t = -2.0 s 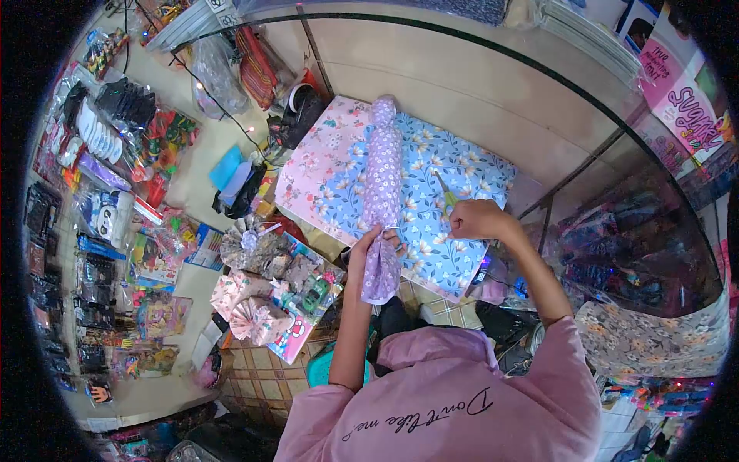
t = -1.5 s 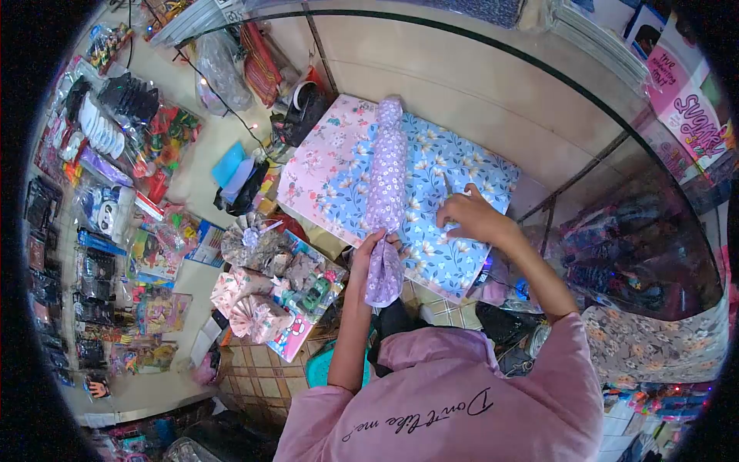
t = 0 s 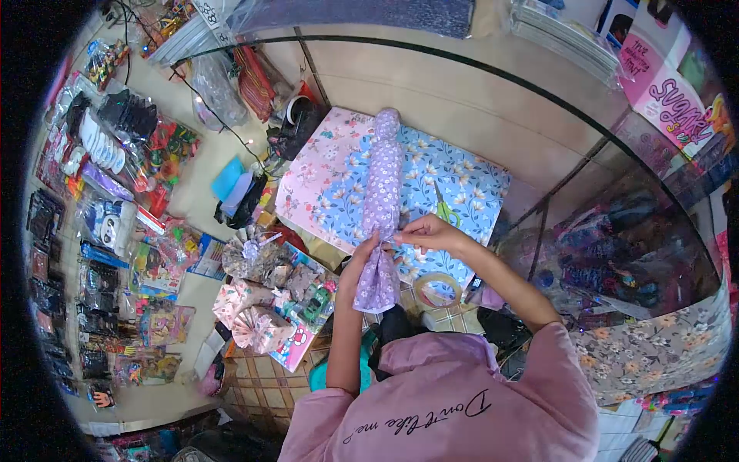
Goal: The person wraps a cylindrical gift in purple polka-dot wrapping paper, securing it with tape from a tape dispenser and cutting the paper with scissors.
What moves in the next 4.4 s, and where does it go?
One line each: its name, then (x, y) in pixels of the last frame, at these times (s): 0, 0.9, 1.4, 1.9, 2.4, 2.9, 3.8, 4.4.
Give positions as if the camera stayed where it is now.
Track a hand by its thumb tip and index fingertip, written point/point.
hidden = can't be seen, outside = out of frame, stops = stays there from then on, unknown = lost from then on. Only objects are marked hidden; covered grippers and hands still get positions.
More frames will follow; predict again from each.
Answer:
purple patterned wrapped cylindrical gift: (381, 208) (380, 210) (384, 211) (381, 220) (386, 223) (379, 224) (383, 219) (388, 220)
left hand: (372, 231)/(387, 240) (366, 236)/(384, 233) (373, 241)/(369, 240) (391, 265)/(374, 256) (386, 264)/(370, 242) (375, 260)/(366, 243) (390, 257)/(382, 248) (382, 258)/(385, 252)
right hand: (398, 240)/(399, 245) (394, 245)/(396, 250) (396, 243)/(398, 246) (388, 254)/(394, 256) (391, 258)/(391, 258) (391, 258)/(392, 257) (390, 250)/(391, 253) (397, 256)/(395, 259)

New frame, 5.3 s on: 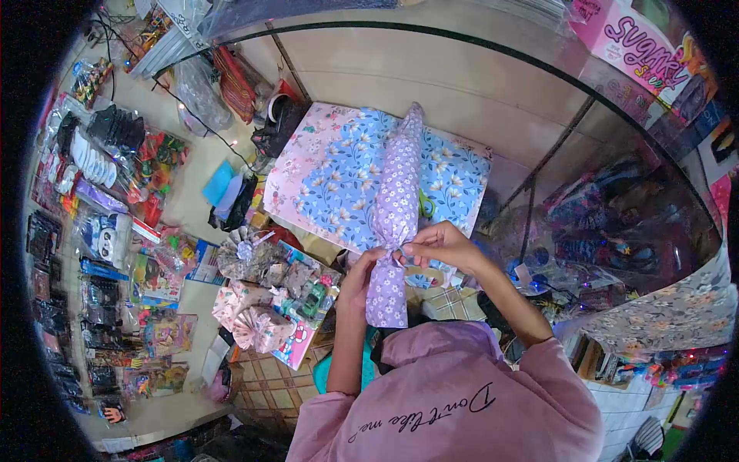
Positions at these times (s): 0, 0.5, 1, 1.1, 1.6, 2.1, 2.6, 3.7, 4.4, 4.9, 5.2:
purple patterned wrapped cylindrical gift: (395, 215) (398, 213) (391, 208) (390, 208) (388, 209) (388, 209) (390, 209) (383, 218) (375, 231) (354, 215) (355, 204)
roll of clear tape: (424, 277) (424, 277) (424, 277) (424, 277) (424, 277) (424, 277) (424, 277) hidden (403, 290) (416, 274) (421, 267)
left hand: (379, 252)/(391, 255) (381, 240)/(401, 242) (392, 248)/(386, 257) (390, 247)/(386, 256) (382, 250)/(390, 256) (381, 250)/(391, 250) (392, 245)/(367, 206) (375, 252)/(364, 232) (357, 267)/(357, 252) (342, 245)/(346, 230) (346, 236)/(346, 219)
right hand: (408, 250)/(409, 255) (409, 248)/(414, 253) (399, 250)/(405, 253) (399, 249)/(405, 254) (400, 253)/(401, 256) (397, 253)/(396, 255) (393, 253)/(391, 252) (397, 260)/(397, 264) (407, 296)/(404, 279) (423, 267)/(428, 262) (423, 258)/(430, 250)

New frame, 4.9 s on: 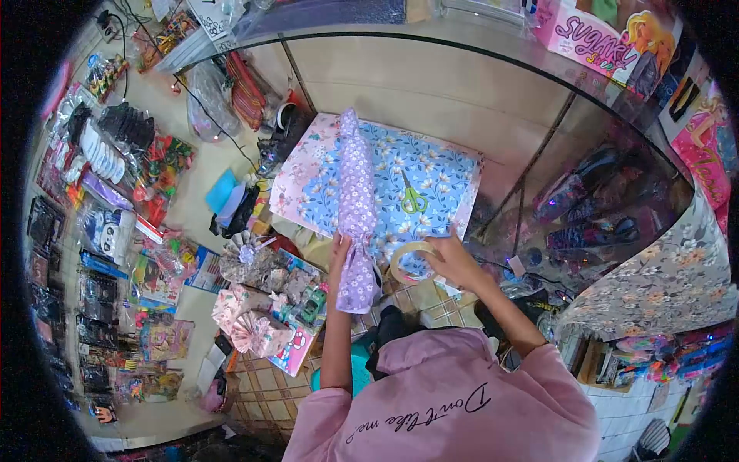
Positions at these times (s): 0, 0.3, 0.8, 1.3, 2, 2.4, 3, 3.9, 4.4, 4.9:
purple patterned wrapped cylindrical gift: (357, 210) (358, 201) (350, 177) (320, 178) (319, 184) (318, 183) (319, 185) (316, 185) (317, 188) (324, 189)
green-handled scissors: (411, 195) (411, 195) (411, 195) (411, 195) (418, 187) (370, 209) (348, 227) (409, 176) (406, 184) (406, 184)
roll of clear tape: (415, 263) (420, 256) (406, 212) (379, 204) stops
left hand: (346, 236)/(349, 225) (349, 229)/(349, 216) (338, 203)/(333, 186) (324, 206)/(310, 193) (316, 206)/(304, 189) (319, 211)/(300, 188) (322, 208)/(304, 189) (314, 205)/(305, 191) (315, 211)/(309, 199) (322, 212)/(317, 201)
right hand: (421, 255)/(426, 252) (421, 246)/(428, 240) (397, 196)/(401, 191) (384, 181)/(387, 170) (421, 204)/(428, 184) (368, 222)/(363, 210) (345, 229)/(342, 236) (414, 184)/(418, 171) (343, 204)/(346, 203) (341, 208)/(344, 210)

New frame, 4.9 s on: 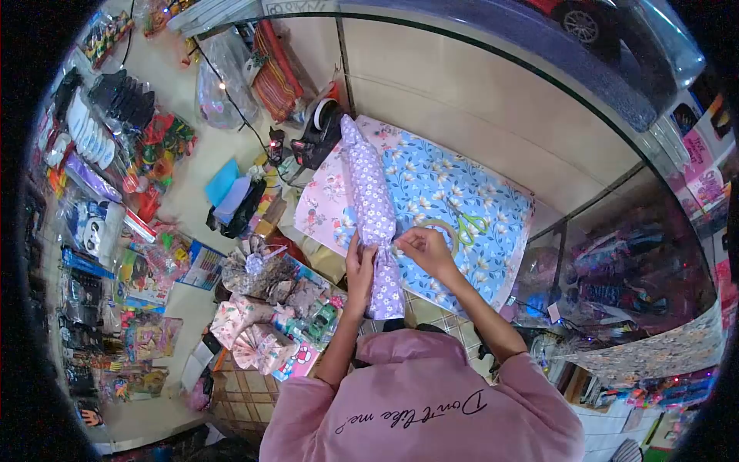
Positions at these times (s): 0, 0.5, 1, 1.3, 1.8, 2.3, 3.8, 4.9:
purple patterned wrapped cylindrical gift: (375, 217) (377, 213) (391, 208) (395, 208) (401, 216) (445, 216) (337, 236) (393, 222)
roll of clear tape: (435, 240) (435, 240) (435, 241) (435, 242) (503, 228) (507, 234) stops
left hand: (372, 246)/(363, 228) (374, 247)/(366, 228) (390, 241)/(375, 221) (390, 245)/(368, 225) (401, 250)/(379, 234) (419, 252)/(407, 240) (322, 244)/(300, 245) (367, 235)/(365, 216)
right hand: (397, 245)/(398, 245) (392, 248)/(397, 246) (410, 245)/(423, 241) (427, 266)/(430, 253) (498, 249)/(502, 233) (444, 235)/(470, 200) (477, 223)/(477, 202) (500, 234)/(496, 221)

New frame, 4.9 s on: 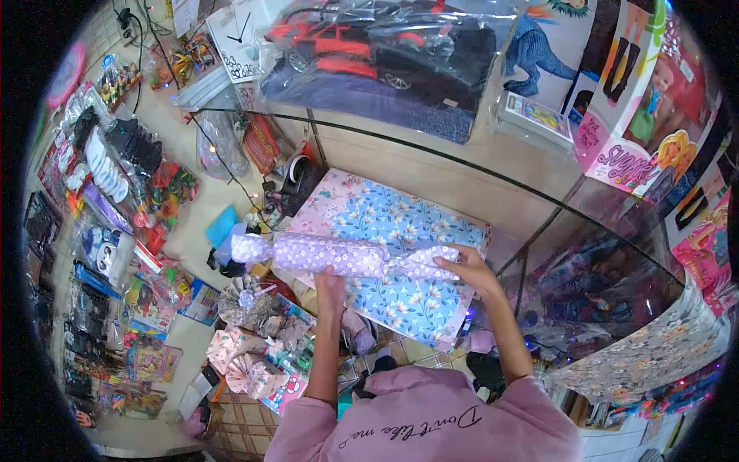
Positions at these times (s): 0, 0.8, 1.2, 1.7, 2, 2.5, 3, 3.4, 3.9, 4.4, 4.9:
purple patterned wrapped cylindrical gift: (344, 256) (360, 263) (364, 269) (350, 267) (350, 265) (348, 259) (349, 250) (350, 247) (355, 247) (361, 245) (362, 249)
green-handled scissors: (417, 254) (417, 254) (417, 254) (417, 254) (416, 251) (417, 242) (437, 220) (450, 261) (452, 309) (435, 306) (430, 306)
left hand: (324, 267)/(326, 253) (379, 297)/(368, 271) (416, 306)/(430, 273) (403, 295)/(415, 266) (403, 292)/(414, 271) (407, 287)/(415, 273) (415, 286)/(416, 268) (421, 278)/(428, 254) (426, 271)/(426, 262) (430, 248)/(430, 245) (435, 258)/(432, 255)
right hand: (436, 261)/(438, 251) (434, 285)/(433, 277) (433, 295)/(434, 282) (423, 260)/(424, 251) (428, 259)/(424, 246) (428, 249)/(426, 239) (442, 230)/(447, 218) (458, 267)/(450, 258) (446, 318)/(449, 301) (425, 311)/(434, 297) (420, 312)/(423, 301)

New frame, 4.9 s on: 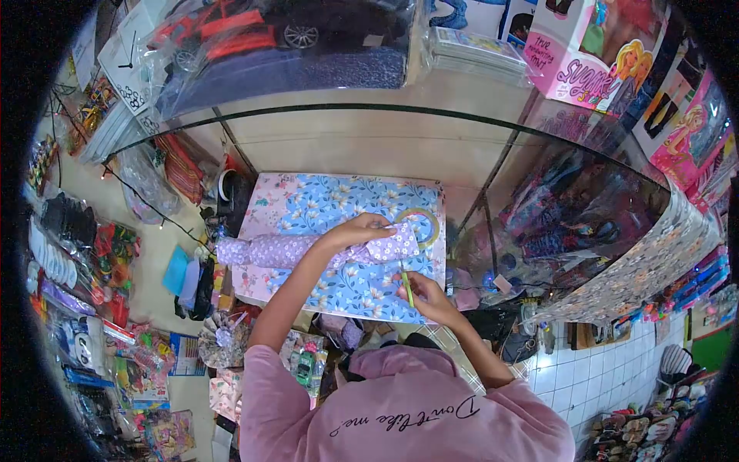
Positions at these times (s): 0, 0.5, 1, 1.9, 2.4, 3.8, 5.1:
left hand: (394, 233)/(389, 231) (398, 239)/(395, 238) (399, 237)/(399, 232) (388, 244)/(387, 215) (389, 249)/(388, 223) (388, 250)/(387, 238) (389, 240)/(388, 239)
right hand: (397, 294)/(397, 281) (398, 295)/(394, 285) (399, 291)/(395, 283) (396, 291)/(403, 271) (396, 290)/(420, 261) (393, 283)/(418, 251) (398, 278)/(393, 271)

